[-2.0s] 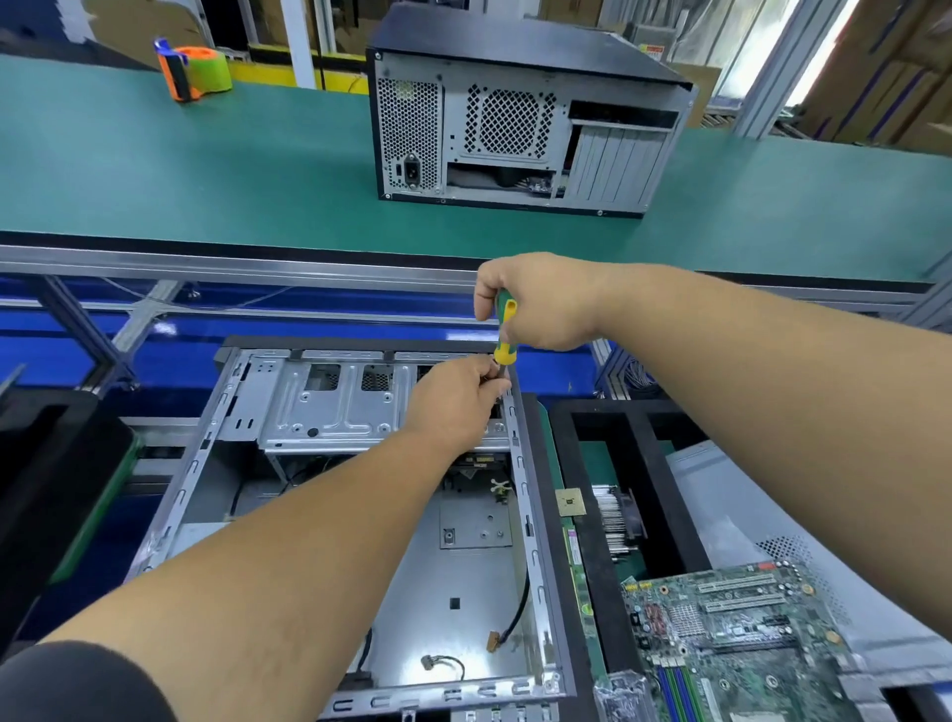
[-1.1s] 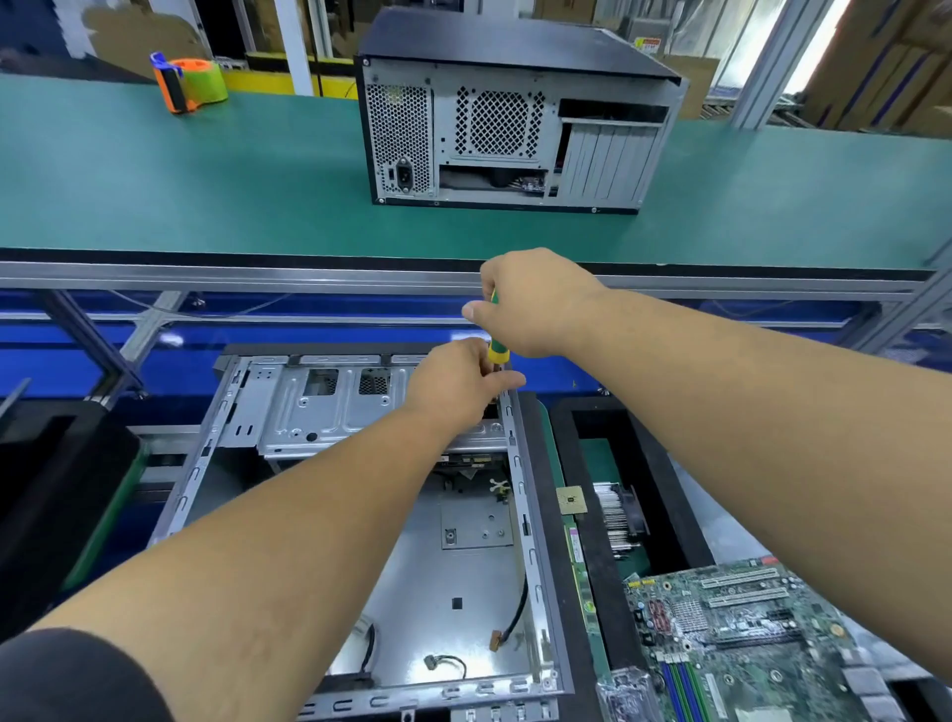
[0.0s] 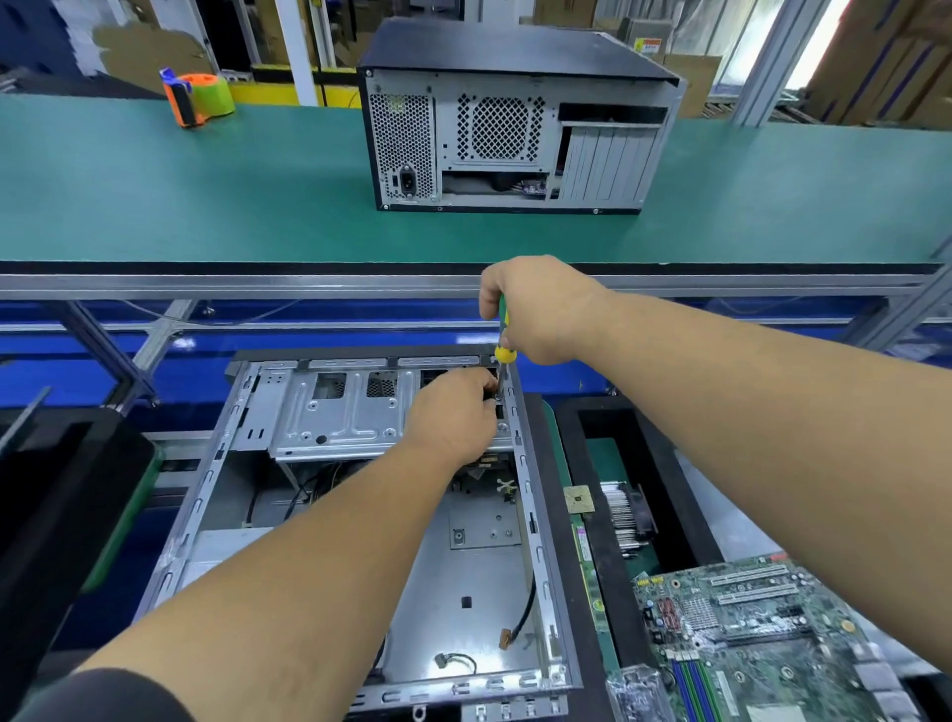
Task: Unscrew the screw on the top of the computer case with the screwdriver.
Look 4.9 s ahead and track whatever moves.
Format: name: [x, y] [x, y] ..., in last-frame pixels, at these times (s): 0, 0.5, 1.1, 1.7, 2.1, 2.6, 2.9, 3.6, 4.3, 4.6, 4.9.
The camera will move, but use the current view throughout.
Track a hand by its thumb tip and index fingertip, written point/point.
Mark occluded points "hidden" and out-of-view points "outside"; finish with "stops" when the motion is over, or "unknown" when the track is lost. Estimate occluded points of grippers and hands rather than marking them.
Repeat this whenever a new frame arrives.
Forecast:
green and yellow screwdriver: [504, 353] [504, 357] [500, 352] [515, 380] [514, 382] [514, 390] [508, 382] [503, 387] [508, 385] stops
left hand: [486, 396]/[491, 388] [485, 391]/[490, 386] [491, 388]/[490, 387] [485, 378]/[486, 387] [425, 401]/[434, 390] [507, 409]/[504, 420] [506, 408]/[508, 417] [512, 410]/[492, 424] [512, 407]/[498, 424] [516, 408]/[487, 422] [515, 410]/[503, 419]
right hand: [517, 334]/[494, 317] [483, 306]/[501, 288] [507, 329]/[485, 312] [522, 347]/[505, 333] [519, 350]/[502, 337] [485, 327]/[535, 342] [502, 341]/[500, 345] [469, 328]/[502, 332] [478, 327]/[502, 331] [472, 329]/[499, 326] [478, 324]/[508, 324]

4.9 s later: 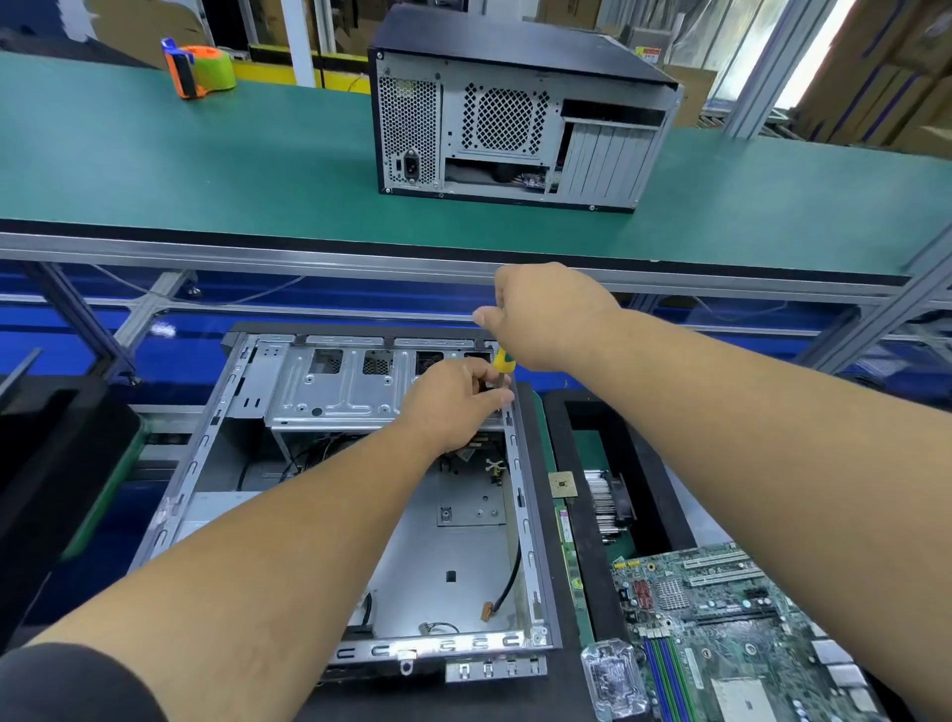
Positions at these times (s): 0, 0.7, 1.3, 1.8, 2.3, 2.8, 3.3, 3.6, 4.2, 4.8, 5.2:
green and yellow screwdriver: [504, 360] [503, 364] [500, 360] [509, 363] [511, 362] [517, 351] [522, 350] [521, 353] [500, 336] [442, 326] [420, 352]
left hand: [507, 392]/[495, 401] [508, 393]/[481, 402] [460, 392]/[471, 388] [474, 401]/[487, 404] [477, 403]/[487, 408] [486, 403]/[483, 404] [475, 400]/[478, 402] [466, 398]/[472, 407] [433, 375]/[444, 374] [369, 406]/[395, 394] [420, 389]/[420, 384]
right hand: [477, 305]/[506, 306] [501, 329]/[485, 327] [506, 328]/[475, 299] [486, 328]/[512, 305] [495, 322]/[513, 316] [525, 321]/[508, 317] [542, 319]/[519, 313] [538, 327]/[519, 320] [519, 305]/[504, 301] [463, 293]/[457, 286] [428, 323]/[415, 321]

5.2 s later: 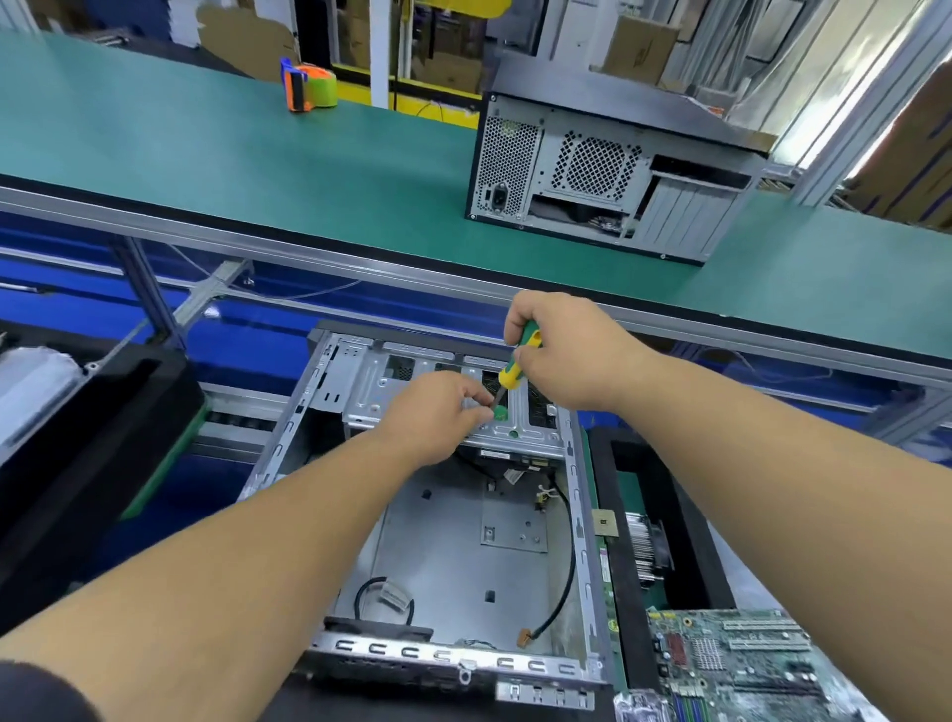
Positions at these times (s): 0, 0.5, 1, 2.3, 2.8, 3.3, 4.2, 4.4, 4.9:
green and yellow screwdriver: [510, 374] [501, 379] stops
left hand: [490, 408]/[489, 403] [485, 412]/[481, 417] [473, 411]/[480, 419] [496, 405]/[478, 414] [502, 408]/[469, 415] [501, 406]/[469, 413] [497, 406]/[474, 416] [503, 407]/[475, 412] [496, 406]/[484, 410]
right hand: [521, 347]/[511, 344] [512, 350]/[498, 349] [487, 333]/[500, 336] [471, 320]/[502, 329] [469, 319]/[497, 322] [457, 322]/[493, 308] [499, 343]/[478, 336] [472, 323]/[503, 322] [468, 334]/[491, 319]

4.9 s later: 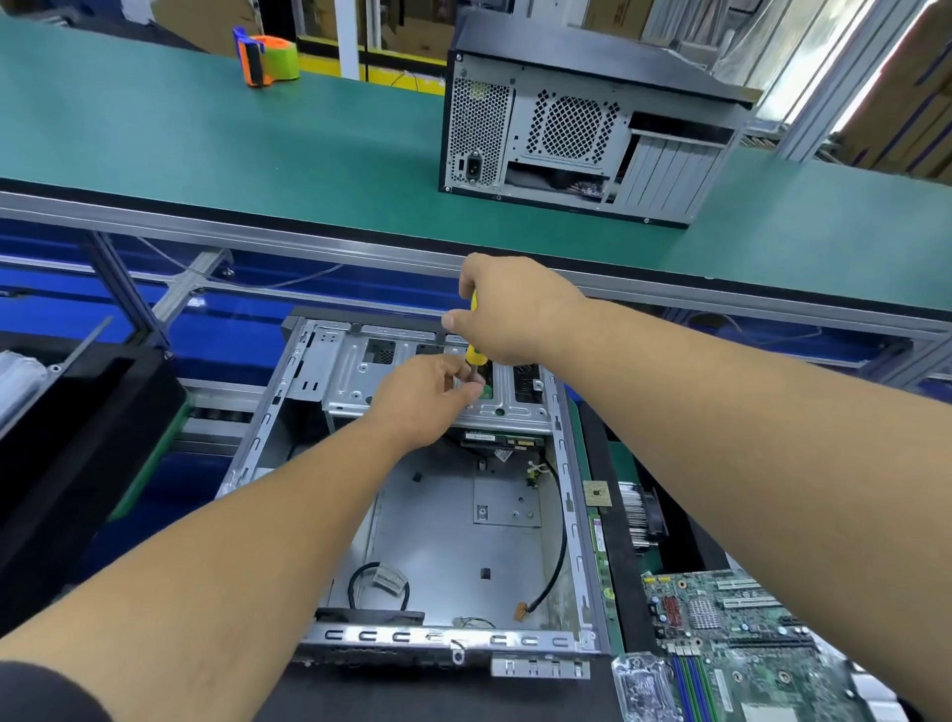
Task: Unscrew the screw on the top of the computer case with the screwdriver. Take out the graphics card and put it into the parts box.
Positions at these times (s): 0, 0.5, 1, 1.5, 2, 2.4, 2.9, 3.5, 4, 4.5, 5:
green and yellow screwdriver: [476, 354] [467, 354] [466, 360] [480, 346] [490, 345] [572, 381] [656, 550] [734, 721] [658, 699] [654, 681] [665, 665]
small clear plastic screw box: [643, 688] [643, 688] [643, 688] [643, 688] [643, 688] [643, 688] [643, 688] [666, 698] [607, 678] [605, 675] [606, 663]
left hand: [480, 384]/[468, 389] [481, 383]/[455, 393] [487, 388]/[455, 389] [447, 407]/[468, 377] [468, 401]/[453, 412] [437, 452]/[437, 439] [533, 533]/[558, 497] outside/[714, 717] [625, 719]/[617, 679] outside/[623, 654] outside/[622, 639]
right hand: [444, 311]/[468, 294] [445, 312]/[460, 288] [460, 319]/[459, 298] [480, 312]/[466, 294] [489, 303]/[483, 289] [590, 396]/[589, 398] [643, 585]/[619, 533] outside outside/[634, 670] outside/[636, 656] [648, 711]/[643, 650]

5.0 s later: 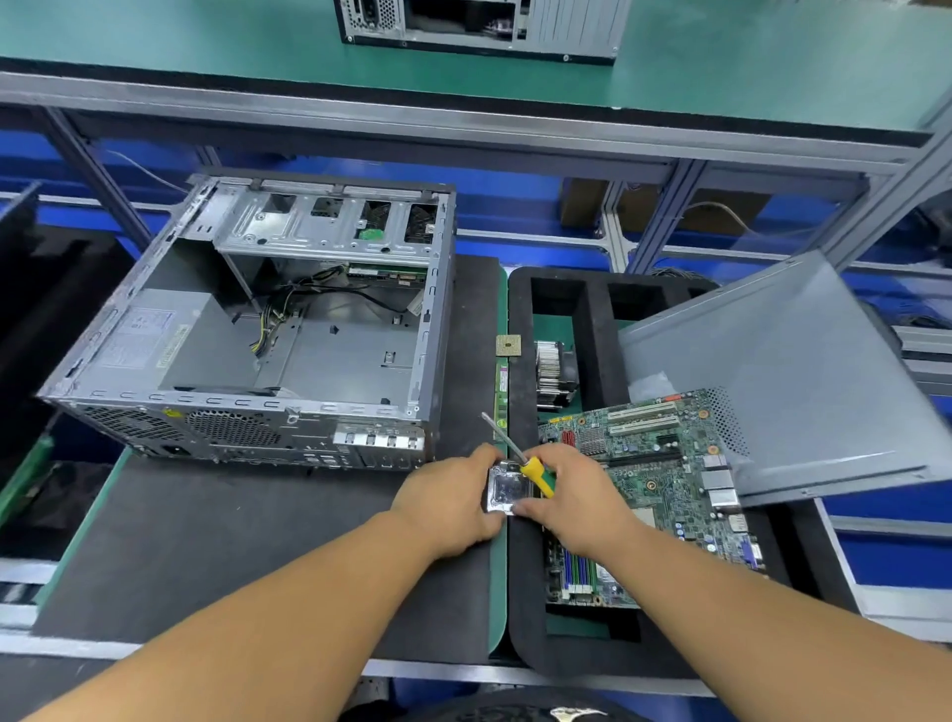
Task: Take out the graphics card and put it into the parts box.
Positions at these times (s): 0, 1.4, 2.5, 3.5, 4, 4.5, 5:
green and yellow screwdriver: [534, 470] [524, 476] [512, 470] [522, 468] stops
left hand: [503, 511]/[500, 451] [504, 506]/[495, 441] [486, 491]/[487, 495] [490, 486]/[483, 487] [499, 485]/[493, 491] stops
right hand: [513, 505]/[517, 459] [521, 516]/[534, 490] [488, 509]/[512, 478] [494, 505]/[511, 473] [500, 508]/[509, 467] [506, 507]/[527, 505] [514, 494]/[535, 499]

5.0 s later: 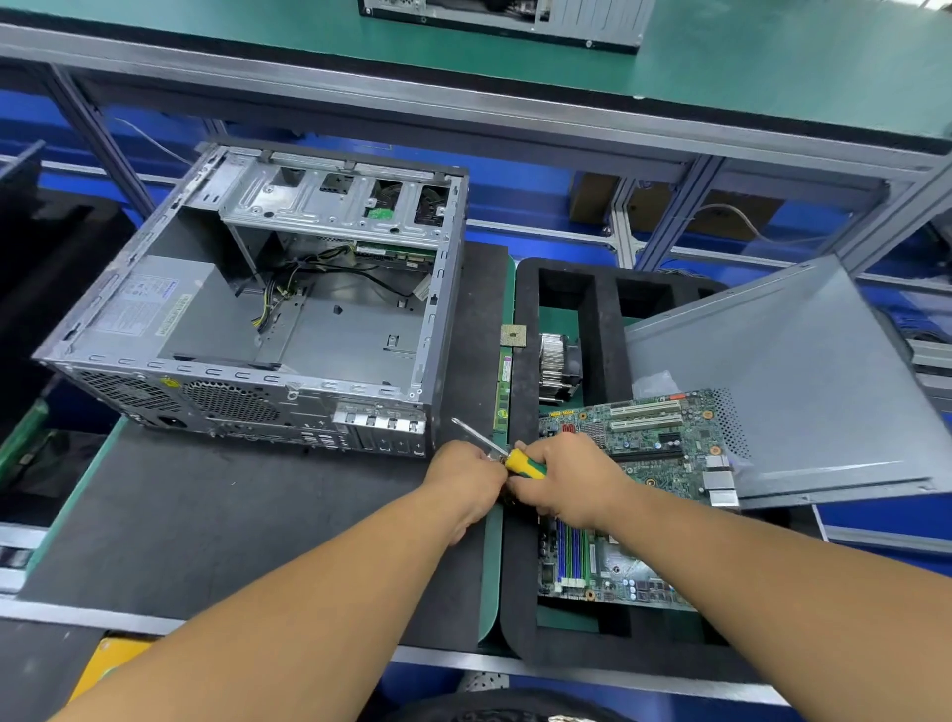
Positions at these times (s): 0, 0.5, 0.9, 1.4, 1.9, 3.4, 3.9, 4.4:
green and yellow screwdriver: [519, 463] [536, 460] [539, 427] [532, 418] [539, 407] [438, 284] [444, 292] [535, 316]
small clear plastic screw box: [501, 463] [513, 468] [517, 463] [517, 452] [517, 461] [500, 471] stops
hard drive with green circuit board: [382, 213] [382, 213] [382, 213] [382, 213] [382, 213] [389, 253] [369, 285] [432, 286]
left hand: [493, 476]/[498, 477] [487, 455]/[486, 461] [493, 468]/[483, 434] [494, 459]/[511, 450] [496, 440]/[508, 437] [369, 255]/[383, 264] [349, 300]/[368, 298] [367, 308]/[375, 306]
right hand: [512, 484]/[533, 490] [527, 481]/[522, 460] [531, 444]/[544, 444] [525, 438]/[532, 434] [525, 430]/[533, 427] [408, 276]/[406, 292] [417, 284]/[416, 297] [496, 300]/[494, 309]

